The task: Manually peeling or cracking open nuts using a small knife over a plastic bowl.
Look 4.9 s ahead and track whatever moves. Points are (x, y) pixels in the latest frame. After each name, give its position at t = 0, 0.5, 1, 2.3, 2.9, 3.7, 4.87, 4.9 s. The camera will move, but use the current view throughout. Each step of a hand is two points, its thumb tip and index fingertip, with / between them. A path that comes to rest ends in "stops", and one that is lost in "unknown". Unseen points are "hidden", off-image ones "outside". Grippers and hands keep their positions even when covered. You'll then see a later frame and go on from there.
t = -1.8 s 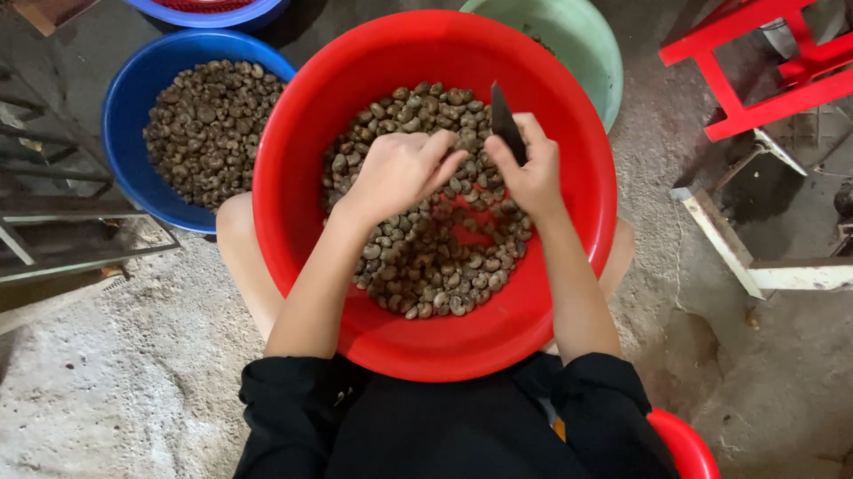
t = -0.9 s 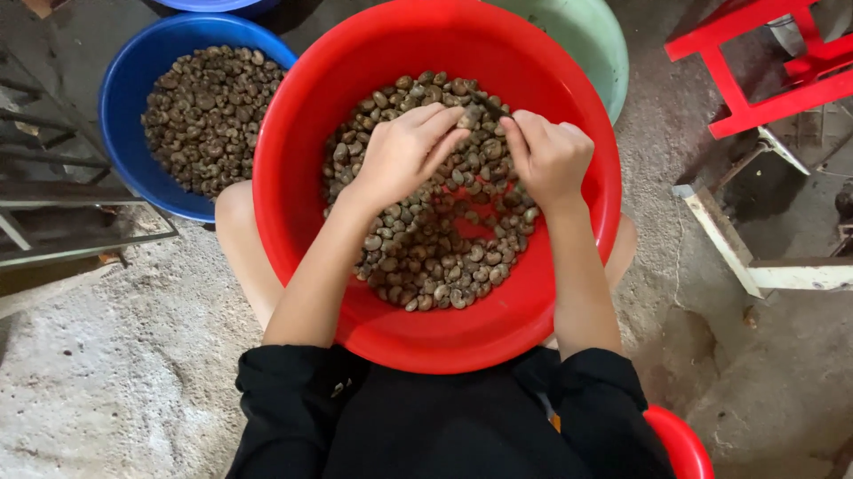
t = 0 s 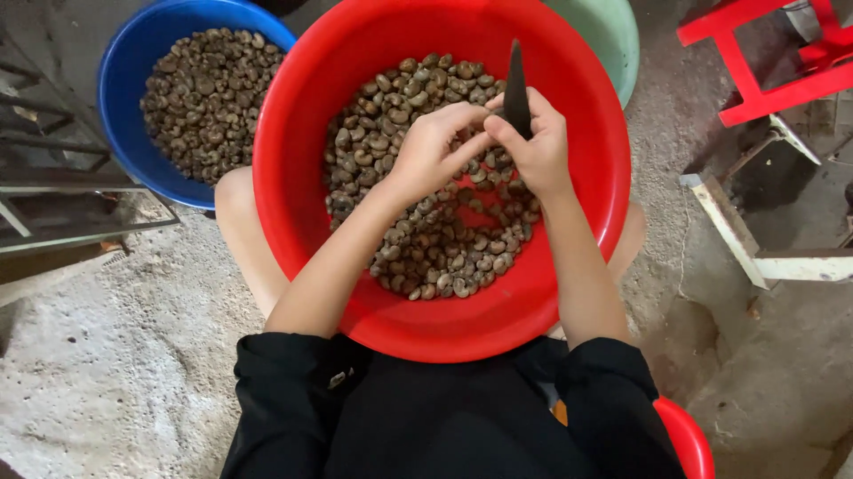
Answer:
small dark knife: (516, 93) (627, 51) (582, 55) (505, 89) (519, 97) (530, 94) (508, 94) (509, 91)
small brown nut: hidden hidden hidden (481, 99) (486, 91) (482, 102) (465, 85) (465, 84)
left hand: (488, 137)/(489, 124) (474, 174)/(448, 123) (496, 206)/(489, 202) (488, 113)/(491, 94) (477, 102)/(489, 94) (476, 114)/(476, 104) (460, 96)/(457, 66) (459, 95)/(456, 67)
right hand: (490, 123)/(494, 108) (600, 52)/(635, 34) (562, 70)/(575, 63) (487, 105)/(493, 91) (520, 103)/(531, 99) (523, 98)/(525, 104) (520, 101)/(525, 112) (526, 97)/(531, 112)

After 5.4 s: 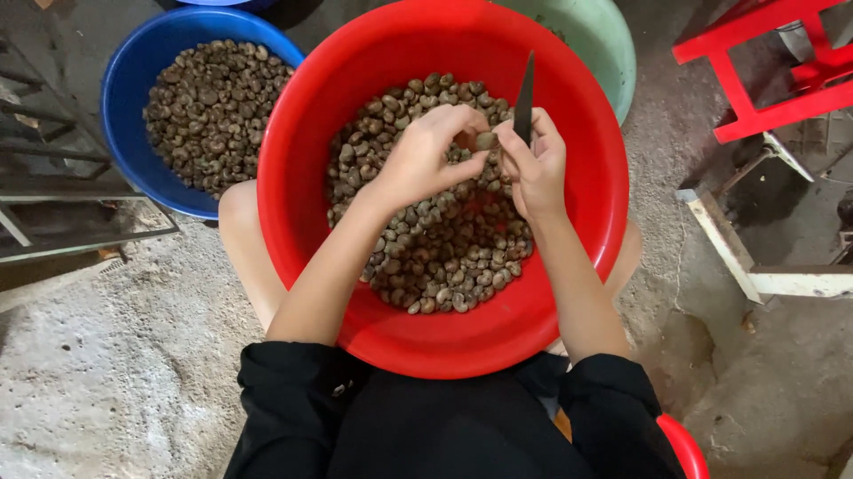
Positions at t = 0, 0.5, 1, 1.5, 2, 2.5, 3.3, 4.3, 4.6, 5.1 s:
small dark knife: (524, 102) (507, 121) (530, 108) (661, 70) (530, 90) (502, 107) (510, 127) (531, 109) (514, 111) (531, 108)
small brown nut: (485, 140) (482, 116) (491, 128) hidden hidden hidden hidden hidden hidden hidden
small brown nut: hidden hidden hidden hidden (490, 115) (471, 92) (487, 109) (495, 118) (475, 104) (487, 121)
left hand: (485, 148)/(489, 128) (479, 126)/(475, 113) (487, 138)/(486, 120) (456, 166)/(469, 150) (486, 126)/(482, 108) (466, 104)/(468, 87) (482, 120)/(481, 99) (493, 130)/(496, 105) (474, 113)/(475, 86) (485, 128)/(487, 105)
right hand: (505, 128)/(509, 130) (513, 130)/(523, 131) (531, 121)/(528, 125) (619, 68)/(650, 59) (526, 98)/(532, 95) (510, 120)/(518, 114) (507, 132)/(520, 123) (512, 119)/(515, 128) (521, 123)/(530, 133) (531, 114)/(524, 130)

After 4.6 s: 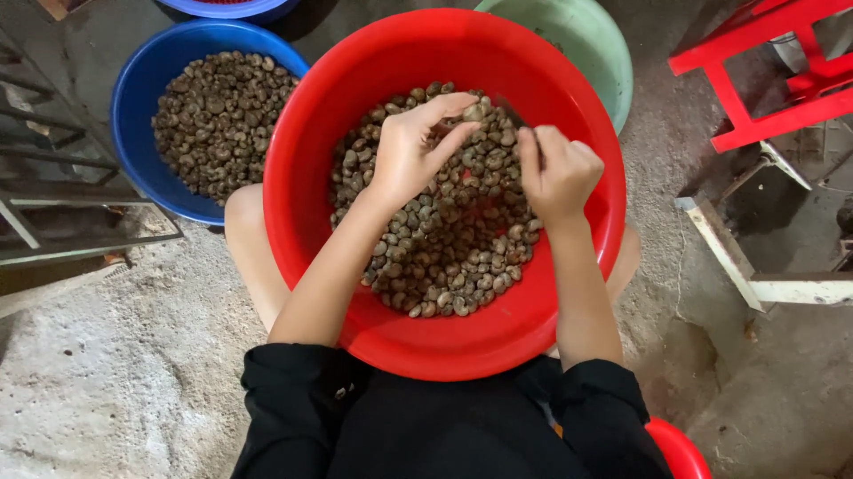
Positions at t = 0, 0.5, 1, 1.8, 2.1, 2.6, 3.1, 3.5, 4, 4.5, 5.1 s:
small dark knife: (513, 118) (530, 116) (527, 108) (527, 124) (550, 97) (689, 75) (668, 69) (641, 69) (558, 104) (500, 140) (508, 129)
small brown nut: (475, 112) (486, 128) (498, 129) (481, 137) hidden hidden hidden hidden hidden hidden hidden
left hand: (473, 120)/(474, 94) (484, 135)/(487, 112) (499, 143)/(504, 121) (484, 148)/(471, 142) (494, 155)/(485, 122) (486, 177)/(457, 148) (490, 173)/(495, 182) (452, 152)/(450, 143) (486, 142)/(491, 120) (483, 132)/(477, 122) (474, 125)/(474, 114)
right hand: (520, 130)/(528, 140) (530, 121)/(523, 137) (519, 130)/(506, 135) (518, 132)/(519, 139) (519, 122)/(527, 115) (680, 87)/(660, 98) (664, 86)/(643, 100) (637, 87)/(621, 106) (555, 117)/(554, 122) (506, 148)/(511, 149) (517, 142)/(519, 149)

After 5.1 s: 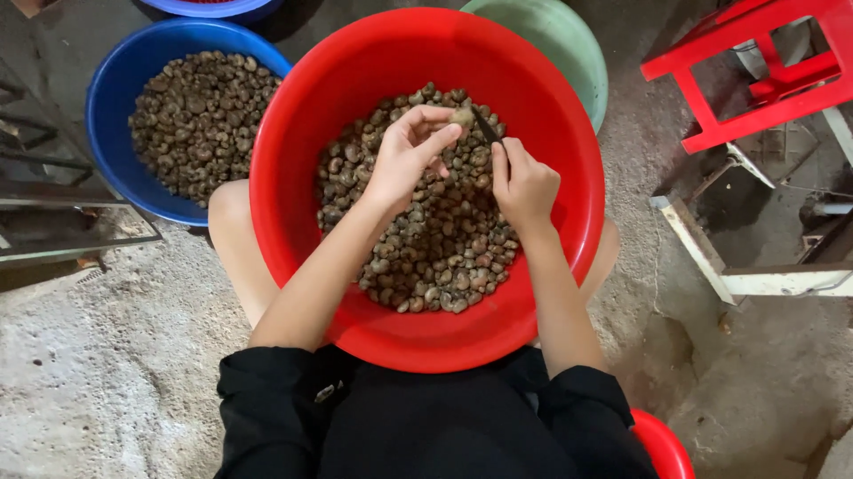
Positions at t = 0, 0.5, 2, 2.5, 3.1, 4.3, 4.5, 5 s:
small dark knife: (489, 132) (498, 130) (506, 118) (508, 132) (491, 144) (491, 139) (494, 136) (492, 132)
small brown nut: (461, 118) (471, 121) (482, 150) (461, 136) (475, 154) hidden hidden hidden
left hand: (456, 128)/(455, 117) (465, 135)/(461, 119) (479, 161)/(485, 140) (465, 145)/(457, 145) (474, 161)/(462, 154) (463, 141)/(462, 130) (459, 133)/(456, 126) (459, 142)/(464, 137)
right hand: (498, 144)/(500, 151) (501, 141)/(502, 144) (498, 142)/(482, 149) (504, 143)/(493, 149) (493, 150)/(498, 164) (493, 147)/(497, 148) (497, 144)/(508, 142) (500, 142)/(513, 139)

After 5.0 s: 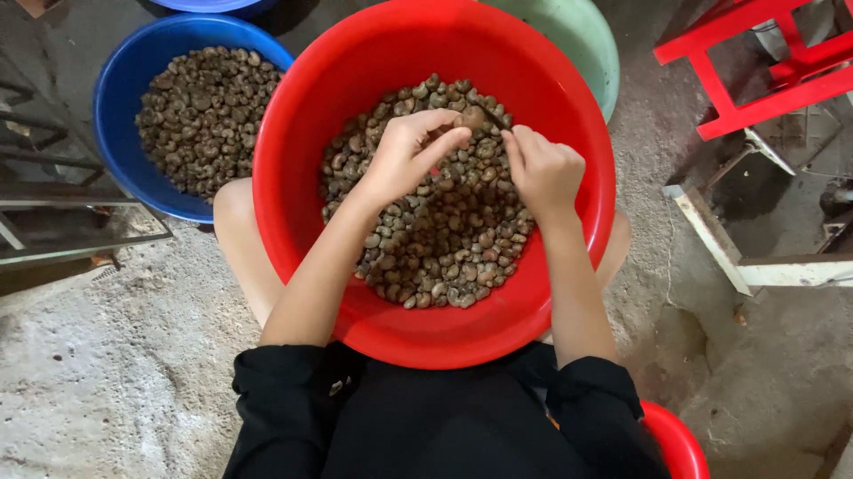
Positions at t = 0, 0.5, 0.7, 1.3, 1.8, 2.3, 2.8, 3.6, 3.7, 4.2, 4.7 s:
small dark knife: (497, 122) (503, 128) (497, 134) (512, 121) (522, 123) (512, 127) (525, 123) (500, 127) (519, 123) (502, 130) (503, 115)
small brown nut: (472, 118) (476, 123) (470, 123) (484, 142) (487, 130) (477, 120) (493, 136) (482, 141) (484, 139) (477, 140) (484, 147)
left hand: (462, 133)/(467, 129) (470, 132)/(466, 126) (465, 130)/(463, 119) (477, 153)/(479, 135) (478, 143)/(475, 131) (467, 132)/(471, 113) (484, 148)/(491, 127) (475, 146)/(474, 171) (477, 146)/(478, 171) (475, 145)/(475, 160) (476, 155)/(473, 156)
right hand: (506, 133)/(519, 130) (510, 138)/(523, 134) (501, 142)/(514, 139) (490, 135)/(499, 155) (499, 132)/(509, 133) (509, 138)/(519, 141) (501, 145)/(507, 136) (506, 132)/(506, 138) (525, 129)/(518, 133) (507, 140)/(513, 142) (503, 126)/(492, 137)

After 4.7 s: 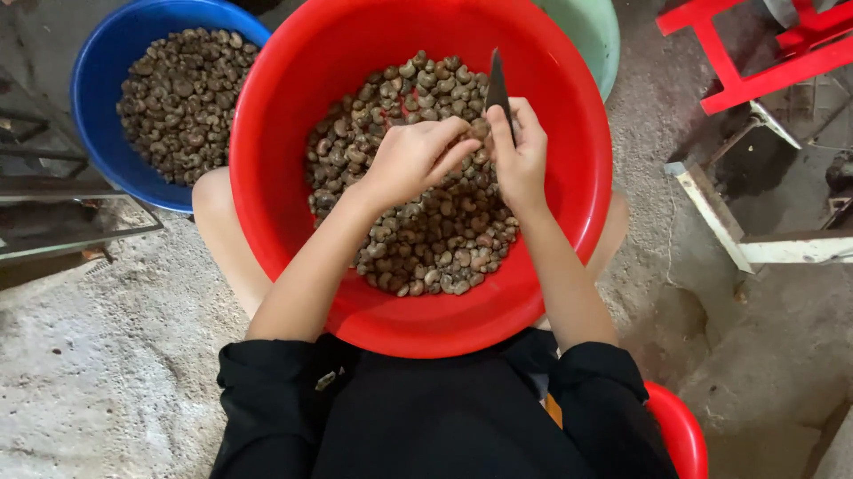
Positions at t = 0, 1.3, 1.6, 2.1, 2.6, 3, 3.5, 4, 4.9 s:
small dark knife: (497, 96) (495, 98) (481, 116) (490, 115) (507, 99) (484, 113) (492, 107) (502, 101) (495, 106)
small brown nut: hidden (463, 92) (461, 96) (464, 101) (471, 111) (456, 103) (453, 107) (480, 129) (468, 114)
left hand: (469, 139)/(466, 140) (453, 102)/(462, 99) (452, 110)/(458, 99) (450, 109)/(464, 106) (470, 125)/(470, 95) (457, 113)/(452, 95) (453, 119)/(450, 98) (477, 137)/(488, 121) (458, 121)/(460, 138)
right hand: (497, 108)/(487, 119) (499, 109)/(501, 113) (490, 125)/(501, 119) (494, 126)/(503, 119) (486, 120)/(488, 114) (490, 123)/(488, 126) (496, 120)/(505, 120) (501, 124)/(485, 137) (501, 116)/(496, 124)

